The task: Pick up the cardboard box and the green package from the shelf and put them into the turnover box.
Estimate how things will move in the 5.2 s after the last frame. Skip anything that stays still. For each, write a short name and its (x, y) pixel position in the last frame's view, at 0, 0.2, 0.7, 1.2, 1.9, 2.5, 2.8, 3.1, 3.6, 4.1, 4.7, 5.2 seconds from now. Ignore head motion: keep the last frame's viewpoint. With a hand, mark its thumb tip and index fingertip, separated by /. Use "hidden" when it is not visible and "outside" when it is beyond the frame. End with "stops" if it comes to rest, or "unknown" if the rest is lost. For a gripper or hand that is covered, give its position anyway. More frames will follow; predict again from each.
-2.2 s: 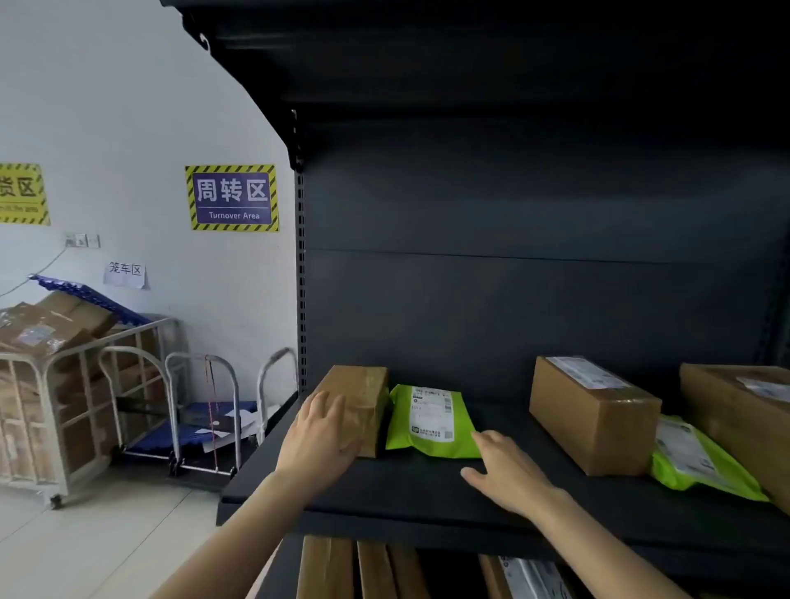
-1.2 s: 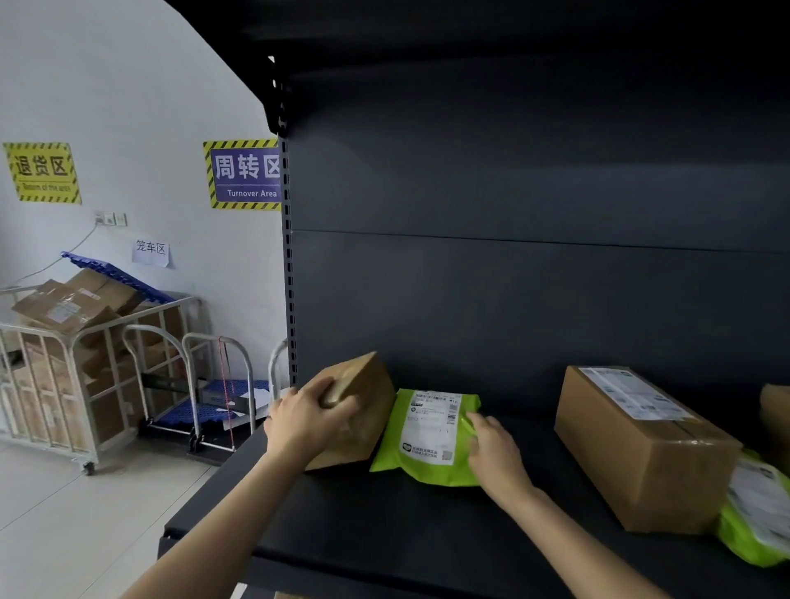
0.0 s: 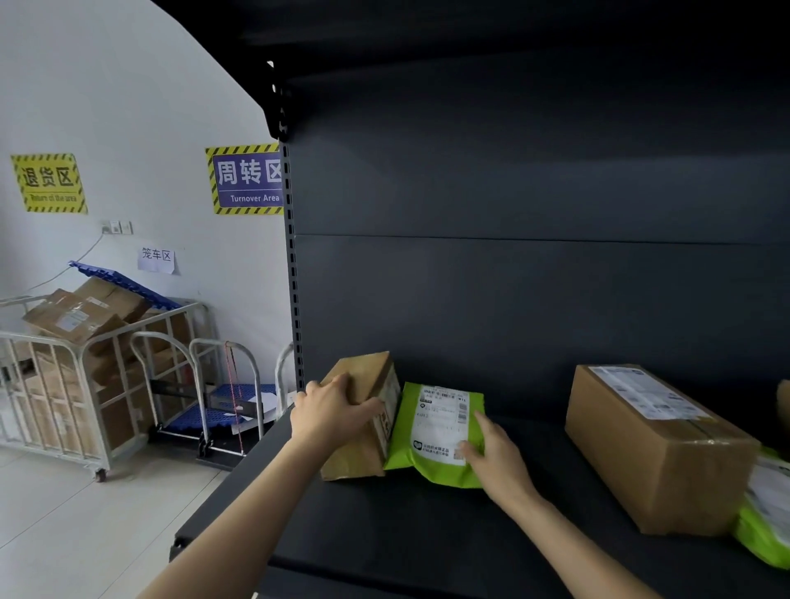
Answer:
cardboard box with yellow-cornered label and red stamp: (362, 416) (355, 404) (343, 410) (334, 414) (418, 458) (551, 463) (569, 459) (527, 450) (472, 441) (432, 437) (475, 443) (709, 484)
lime green mailer bag: (439, 433) (441, 399) (437, 402) (433, 447) (507, 482) stops
narrow taped cardboard box with white label: (659, 446) (659, 446) (659, 446) (659, 446) (659, 446) (659, 446) (664, 450) (650, 444) (580, 450) (535, 436) stops
left hand: (376, 398)/(352, 382) (346, 384)/(342, 381) (326, 417)/(327, 402) (318, 432)/(312, 399) (393, 471)/(375, 427) (539, 473)/(493, 434) (562, 471)/(509, 437) (521, 459)/(472, 431) (459, 456)/(428, 431) (416, 454)/(391, 427) (463, 484)/(426, 431) (716, 535)/(620, 457)
right hand: (458, 440)/(472, 404) (470, 419)/(478, 380) (471, 426)/(475, 387) (476, 452)/(479, 415) (583, 537)/(606, 473) (758, 521)/(765, 461) (729, 477)/(741, 424) (640, 442)/(673, 394) (561, 459)/(592, 406) (518, 450)/(538, 395) (615, 484)/(636, 424) (782, 555)/outside

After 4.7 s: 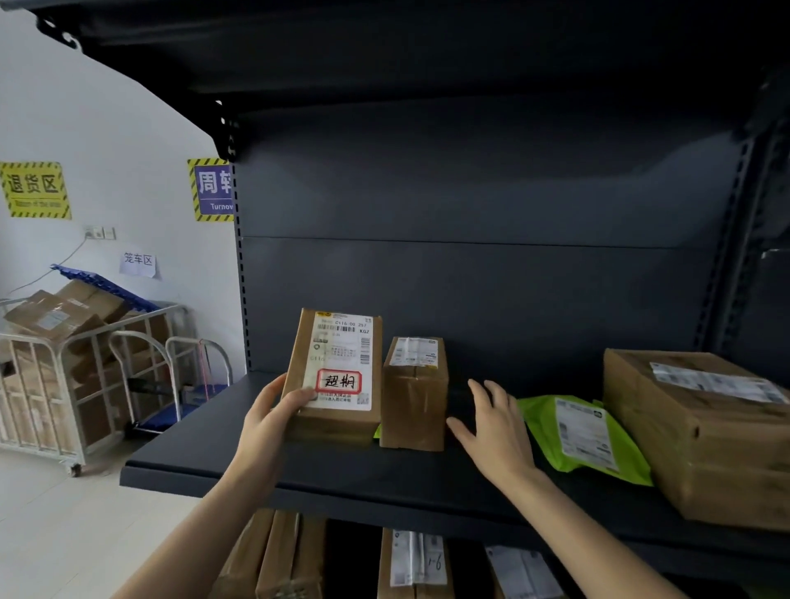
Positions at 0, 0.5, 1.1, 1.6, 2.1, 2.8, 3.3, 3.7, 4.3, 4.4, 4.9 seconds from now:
cardboard box with yellow-cornered label and red stamp: (334, 375) (456, 386) (523, 431) (456, 429) (453, 433) (525, 473) (600, 436) (602, 432) (575, 428) (586, 428) (706, 448)
lime green mailer bag: (584, 436) (577, 432) (581, 434) (531, 433) (528, 432) (473, 433) stops
large taped cardboard box: (704, 432) (704, 432) (704, 432) (704, 432) (704, 432) (704, 432) (721, 436) (681, 429) (638, 424) (647, 426) (669, 424)
left hand: (312, 394)/(307, 372) (438, 407)/(416, 377) (511, 437)/(481, 415) (437, 433)/(419, 416) (433, 438)/(413, 422) (505, 484)/(477, 455) (590, 448)/(541, 423) (603, 445)/(550, 426) (574, 445)/(523, 423) (586, 446)/(531, 421) (721, 488)/(627, 436)
right hand: (448, 412)/(472, 373) (559, 458)/(582, 422) (604, 469)/(579, 446) (549, 463)/(531, 444) (554, 473)/(549, 440) (670, 537)/(677, 487) outside (762, 457)/(748, 402) (706, 450)/(710, 384) (720, 457)/(733, 386) outside

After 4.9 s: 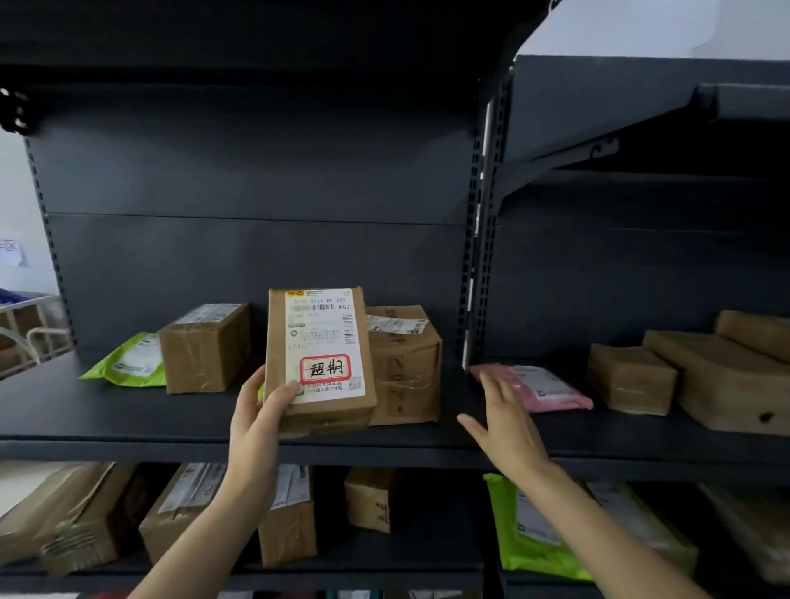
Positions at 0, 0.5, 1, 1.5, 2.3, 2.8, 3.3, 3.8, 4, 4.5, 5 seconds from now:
cardboard box with yellow-cornered label and red stamp: (320, 361) (499, 378) (520, 369) (533, 371) (570, 376) (566, 378) (565, 378) (565, 379) (565, 379) (586, 373) (611, 368)
pink mailer bag: (537, 388) (537, 388) (545, 385) (569, 393) (511, 380) stops
small cardboard box with scribbled label and red stamp: (632, 378) (632, 378) (632, 378) (632, 378) (625, 383) (610, 384) (618, 395) (617, 384) (633, 388) (629, 378) (653, 376)
left hand: (296, 382)/(280, 359) (488, 391)/(458, 369) (517, 379)/(480, 363) (540, 383)/(492, 364) (567, 382)/(532, 367) (556, 385)/(538, 372) (554, 383)/(533, 372) (555, 384)/(531, 372) (557, 383)/(530, 372) (590, 385)/(543, 367) (614, 399)/(578, 365)
right hand: (458, 410)/(483, 364) (578, 421)/(591, 380) (556, 407)/(535, 384) (583, 383)/(573, 356) (624, 375)/(644, 362) (643, 380)/(648, 362) (672, 369)/(672, 357) (660, 373)/(655, 359) (679, 384)/(670, 372) (677, 400)/(679, 378) (705, 407)/(708, 380)

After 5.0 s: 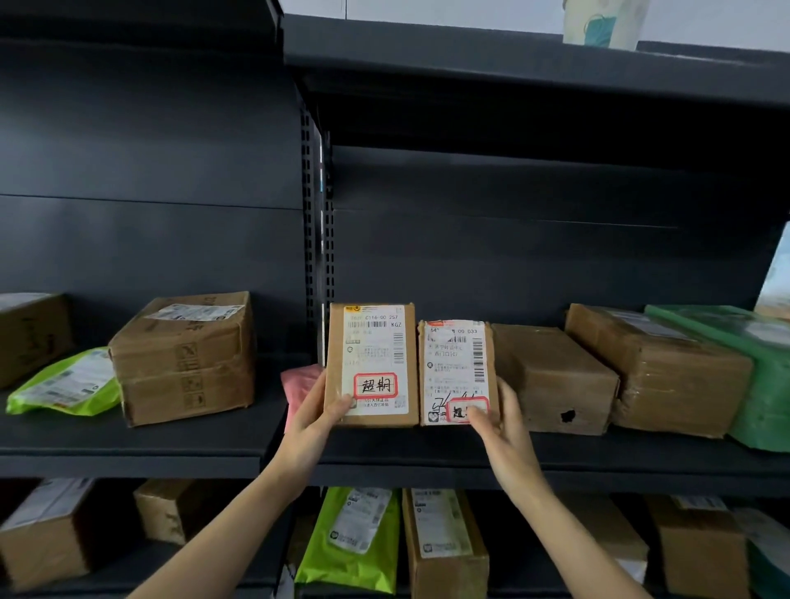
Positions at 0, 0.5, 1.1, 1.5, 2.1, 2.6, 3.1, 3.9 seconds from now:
cardboard box with yellow-cornered label and red stamp: (372, 366) (334, 396) (85, 480) outside hidden hidden hidden hidden
small cardboard box with scribbled label and red stamp: (458, 373) (425, 391) (252, 430) outside hidden hidden hidden outside
left hand: (354, 400)/(347, 362) (306, 432)/(290, 392) (80, 519)/(71, 467) outside unknown
right hand: (463, 407)/(475, 378) (434, 434)/(446, 394) (259, 480)/(297, 413) outside unknown

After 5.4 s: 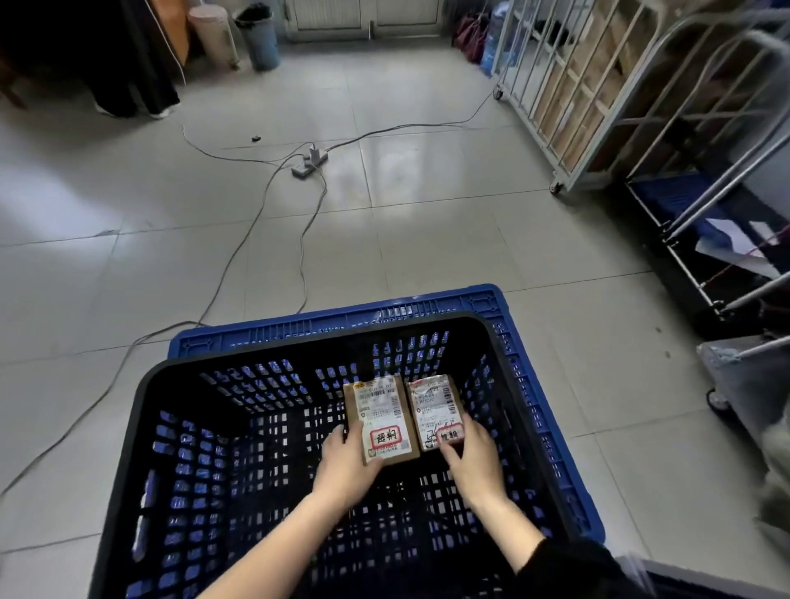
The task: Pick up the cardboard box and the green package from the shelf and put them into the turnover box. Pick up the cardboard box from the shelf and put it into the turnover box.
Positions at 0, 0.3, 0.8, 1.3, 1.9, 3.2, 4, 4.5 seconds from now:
cardboard box with yellow-cornered label and red stamp: (380, 420) (374, 442) (332, 585) (332, 585) hidden hidden hidden hidden
small cardboard box with scribbled label and red stamp: (436, 411) (436, 441) (416, 580) hidden hidden hidden hidden hidden
left hand: (382, 453)/(360, 415) (394, 473)/(377, 422) outside unknown
right hand: (440, 440)/(458, 408) (448, 463)/(478, 423) outside unknown

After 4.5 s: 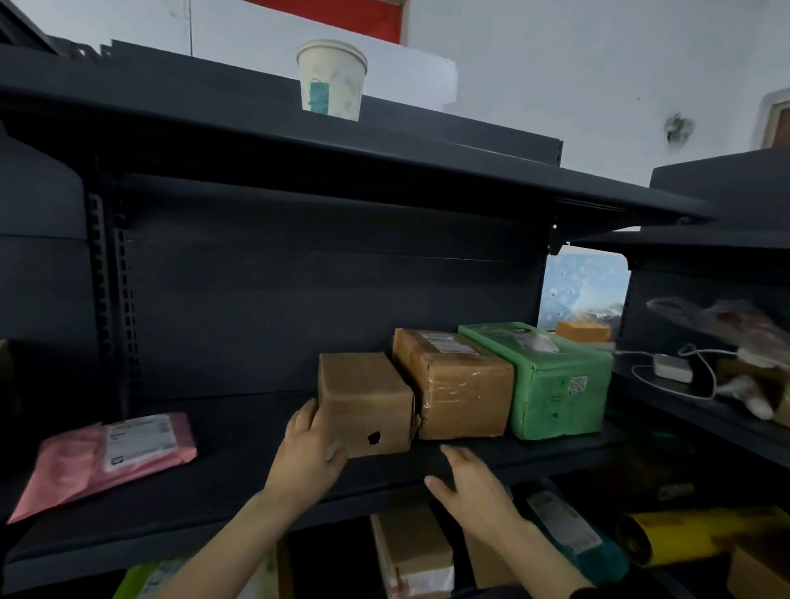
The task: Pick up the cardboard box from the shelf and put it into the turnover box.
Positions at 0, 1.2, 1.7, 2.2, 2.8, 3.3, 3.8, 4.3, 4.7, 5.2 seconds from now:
cardboard box with a hole: (365, 403) (312, 407) (316, 411) (298, 426) (313, 423) (291, 430) (297, 417) (309, 425) (304, 434) (324, 410)
left hand: (347, 441)/(330, 390) (281, 395)/(286, 395) (268, 418)/(281, 404) (239, 405)/(273, 427) (282, 403)/(294, 430) (238, 391)/(199, 384) (267, 422)/(245, 412) (249, 394)/(224, 381) (253, 414)/(249, 423) (302, 418)/(299, 397)
right hand: (425, 471)/(439, 437) (317, 399)/(314, 357) (323, 405)/(310, 366) (327, 416)/(331, 390) (352, 404)/(347, 392) (348, 393)/(359, 371) (352, 410)/(359, 370) (331, 443)/(339, 407) (359, 418)/(344, 410) (373, 421)/(369, 394)

